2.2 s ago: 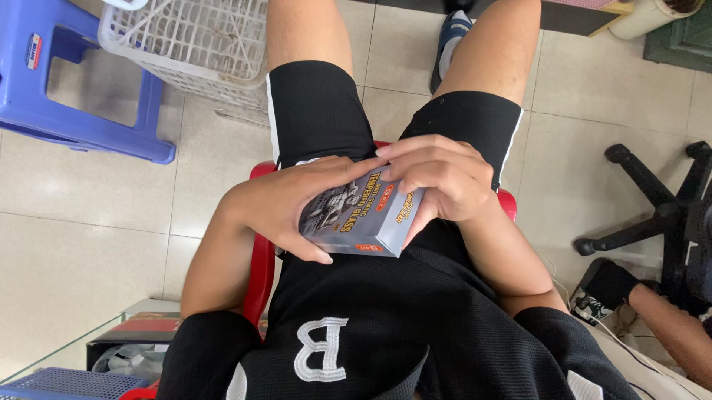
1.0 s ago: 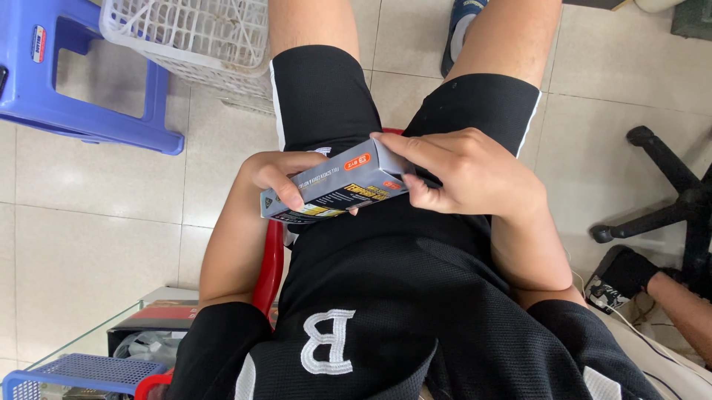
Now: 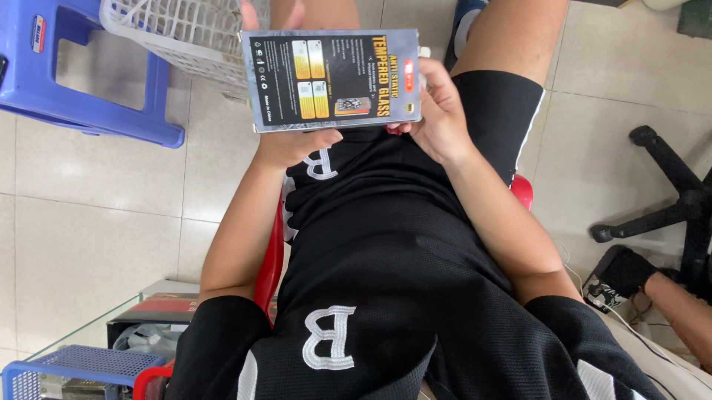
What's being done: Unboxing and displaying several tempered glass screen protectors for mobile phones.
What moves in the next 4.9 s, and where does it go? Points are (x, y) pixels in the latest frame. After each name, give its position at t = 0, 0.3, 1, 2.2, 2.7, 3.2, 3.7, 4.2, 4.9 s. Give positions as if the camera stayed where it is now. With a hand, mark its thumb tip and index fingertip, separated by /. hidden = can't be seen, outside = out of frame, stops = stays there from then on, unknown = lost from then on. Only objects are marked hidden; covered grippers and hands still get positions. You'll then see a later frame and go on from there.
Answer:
tempered glass cardboard box: (334, 80) (309, 132) (201, 63) (201, 20) stops
stack of white sleeved screen protectors: hidden hidden (400, 96) (340, 152) (346, 160) (355, 162) (350, 161) (322, 169) (322, 169)
white protective sleeve: hidden hidden hidden hidden hidden (368, 155) (384, 164) (372, 204) (341, 208)
printed tempered glass screen protector: hidden hidden hidden hidden hidden hidden (433, 119) (433, 166) (375, 199)
left hand: (346, 141)/(292, 32) (337, 195)/(277, 42) (127, 91)/(151, 34) (225, 80)/(229, 90) (350, 117)/(347, 106) (354, 153)/(346, 134) (355, 191)/(362, 130) (391, 223)/(430, 188) (334, 209)/(406, 186)
right hand: (416, 82)/(405, 66) (419, 73)/(363, 72) (430, 92)/(412, 69) (382, 126)/(386, 118) (375, 140)/(375, 132) (386, 137)/(384, 117) (428, 122)/(431, 120) (472, 131)/(480, 126) (371, 158)/(379, 146)

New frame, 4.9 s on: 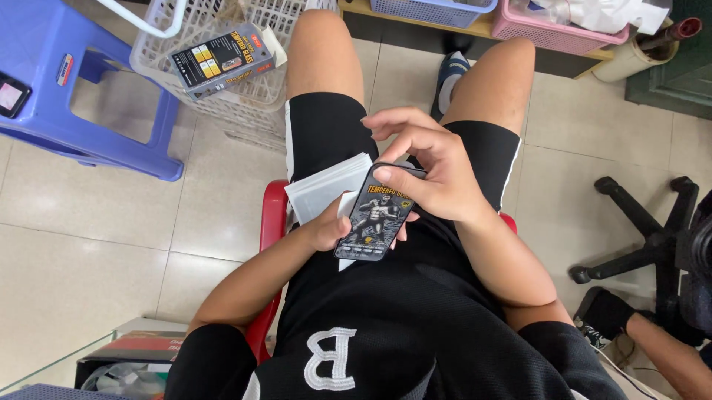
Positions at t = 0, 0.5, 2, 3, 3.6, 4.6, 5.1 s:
tempered glass cardboard box: (225, 59) (225, 59) (225, 59) (225, 59) (225, 59) (225, 59) (242, 57)
white protective sleeve: (347, 222) (320, 157) (362, 209) (382, 190) (383, 200) (361, 183) (419, 181)
printed tempered glass screen protector: (379, 213) (354, 167) (402, 187) (459, 157) (432, 170) hidden hidden
left hand: (343, 221)/(405, 206) (313, 169)/(381, 158) (362, 183)/(391, 185) (378, 187)/(378, 176) (385, 208)/(383, 198) (359, 201)/(366, 174) (253, 76)/(235, 42)
right hand: (378, 175)/(385, 166) (355, 279)/(337, 248) (413, 165)/(413, 136) (493, 150)/(532, 129) (453, 161)/(467, 142) (386, 190)/(373, 148) (444, 163)/(440, 156)

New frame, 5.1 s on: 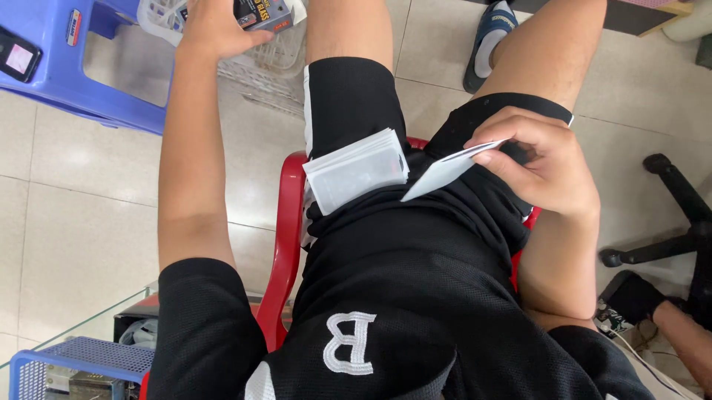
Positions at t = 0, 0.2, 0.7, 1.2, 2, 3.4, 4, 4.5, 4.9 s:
tempered glass cardboard box: (254, 13) (244, 8) (348, 59) (364, 89) (363, 82) (240, 29) (247, 39) stops
white protective sleeve: (447, 170) (453, 169) (387, 168) (366, 179) (432, 124) hidden hidden hidden hidden
white protective sleeve: hidden hidden hidden hidden hidden (363, 168) (381, 160) (426, 218) (434, 237)
left hand: (266, 37)/outside (260, 30)/(234, 2) (362, 106)/(311, 24) (374, 106)/(344, 65) (382, 106)/(348, 51) (279, 24)/(268, 10) (321, 23)/outside (415, 237)/(482, 197) (426, 262)/(475, 215)
right hand: (477, 151)/(474, 142) (481, 151)/(477, 142) (399, 164)/(403, 154) (389, 177)/(389, 170) (466, 150)/(513, 148) (388, 159)/(389, 142) (418, 138)/(421, 126) (513, 189)/(517, 181) (464, 229)/(485, 213)

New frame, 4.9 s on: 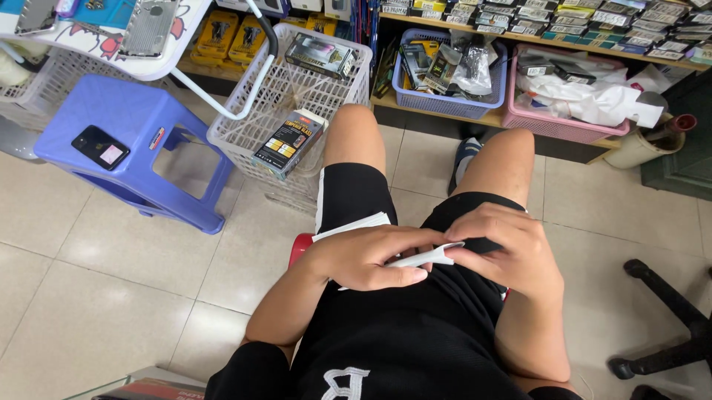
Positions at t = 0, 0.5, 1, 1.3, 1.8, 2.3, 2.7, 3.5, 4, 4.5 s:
white protective sleeve: (423, 258) (402, 245) (412, 219) (392, 193) (352, 163) (345, 165) (352, 166) (382, 185) (397, 220) (415, 213)
printed tempered glass screen protector: hidden (495, 220) (437, 233) (417, 209) (380, 189) (375, 174) (385, 179) (406, 197) (448, 224) (537, 211)
left hand: (418, 278)/(452, 243) (405, 264)/(435, 247) (417, 213)/(457, 228) (391, 195)/(444, 202) (337, 170)/(411, 178) (334, 165)/(404, 165) (343, 173)/(403, 176) (377, 191)/(423, 191) (408, 212)/(415, 201) (416, 213)/(415, 196)
right hand: (444, 251)/(457, 235) (557, 204)/(579, 200) (468, 201)/(474, 189) (461, 196)/(482, 171) (372, 316)/(351, 261) (381, 305)/(354, 236) (425, 240)/(377, 192) (475, 145)/(433, 97) (471, 207)/(481, 191) (598, 209)/(628, 211)

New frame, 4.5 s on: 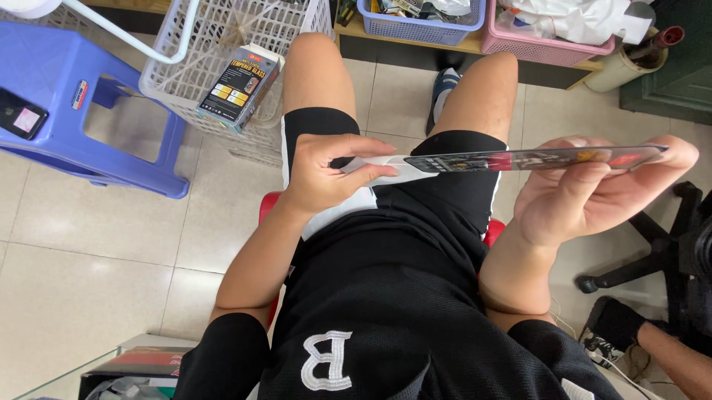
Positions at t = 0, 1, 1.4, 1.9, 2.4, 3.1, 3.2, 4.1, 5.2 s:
tempered glass cardboard box: (239, 87) (239, 87) (239, 87) (228, 63) (333, 108) (348, 124) (340, 121) (289, 93) (254, 89)
white protective sleeve: (387, 170) (383, 158) (380, 166) (391, 145) (466, 118) (406, 121) (388, 117) hidden hidden
left hand: (389, 170)/(386, 149) (385, 157)/(386, 140) (359, 173)/(364, 90) (255, 102)/(189, 54) (331, 136)/(286, 75) (339, 150)/(308, 87) (341, 148)/(305, 87) (289, 123)/(259, 69) (372, 150)/(373, 108)
right hand: (602, 157)/(634, 155) (425, 149)/(432, 143) (402, 162)/(405, 131) (430, 135)/(442, 130) (518, 137)/(546, 147) (445, 145)/(465, 91) (435, 142)/(441, 100) (359, 156)/(375, 109) (407, 165)/(405, 149)

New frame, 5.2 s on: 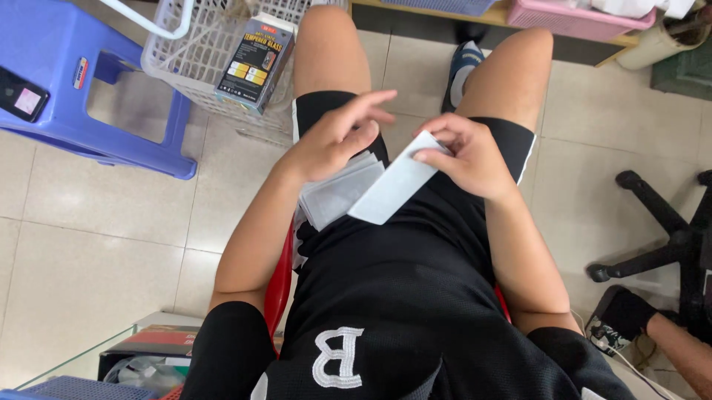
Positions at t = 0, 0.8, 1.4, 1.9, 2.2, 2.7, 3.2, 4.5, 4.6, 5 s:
white protective sleeve: (398, 179) (430, 203) (430, 188) (374, 111) (424, 159) (379, 82) (343, 83) (395, 108) (393, 105) (422, 166)
printed tempered glass screen protector: hidden hidden hidden (559, 145) (430, 185) (406, 137) (384, 124) (431, 131) (433, 131) (469, 186)
left hand: (384, 136)/(386, 89) (420, 239)/(452, 190) (419, 216)/(446, 181) (375, 143)/(391, 142) (411, 169)/(457, 176) (357, 128)/(443, 137) (322, 104)/(427, 107) (388, 136)/(457, 147) (378, 129)/(453, 139) (429, 157)/(445, 147)
right hand: (422, 151)/(420, 134) (477, 202)/(489, 192) (469, 182)/(479, 172) (677, 151)/(706, 142) (488, 142)/(507, 126) (426, 219)/(411, 165) (384, 247)/(346, 204) (469, 140)/(444, 20) (456, 131)/(468, 24) (479, 153)/(500, 100)

